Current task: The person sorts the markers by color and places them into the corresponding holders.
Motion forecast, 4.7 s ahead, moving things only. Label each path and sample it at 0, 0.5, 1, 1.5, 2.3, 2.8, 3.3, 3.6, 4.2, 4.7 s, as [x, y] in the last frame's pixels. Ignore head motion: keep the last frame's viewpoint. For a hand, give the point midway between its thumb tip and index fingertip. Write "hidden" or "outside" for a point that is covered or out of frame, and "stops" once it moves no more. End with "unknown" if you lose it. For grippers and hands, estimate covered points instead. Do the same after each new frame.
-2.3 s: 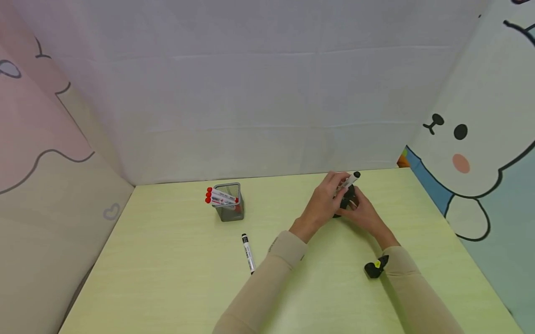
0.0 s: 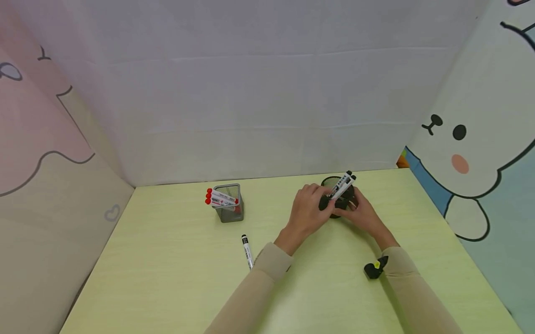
left hand: [330, 197] [317, 202] [306, 209] [293, 214] [269, 226] [253, 235] [246, 244] [246, 246] [245, 243] [247, 234]

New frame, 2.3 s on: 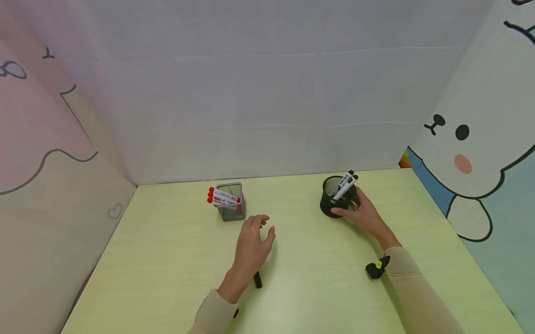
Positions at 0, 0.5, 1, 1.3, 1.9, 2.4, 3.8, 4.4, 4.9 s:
white marker with black cap: [257, 276] [257, 276] [257, 276] [252, 261] [250, 259] [252, 248] [275, 219] [286, 208] [297, 199]
left hand: [270, 225] [255, 233] [247, 243] [247, 245] [247, 242] [249, 232] [274, 204] [285, 196] [296, 189]

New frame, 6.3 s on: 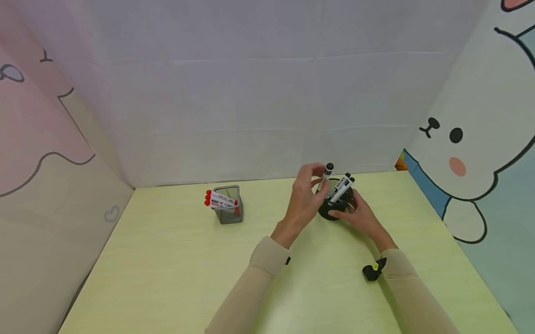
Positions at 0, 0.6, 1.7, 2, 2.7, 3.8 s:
white marker with black cap: [326, 178] [343, 180] [346, 191] [350, 193] [347, 197] [347, 197]
left hand: [325, 174] [341, 178] [346, 191] [348, 193] [344, 199] [340, 194]

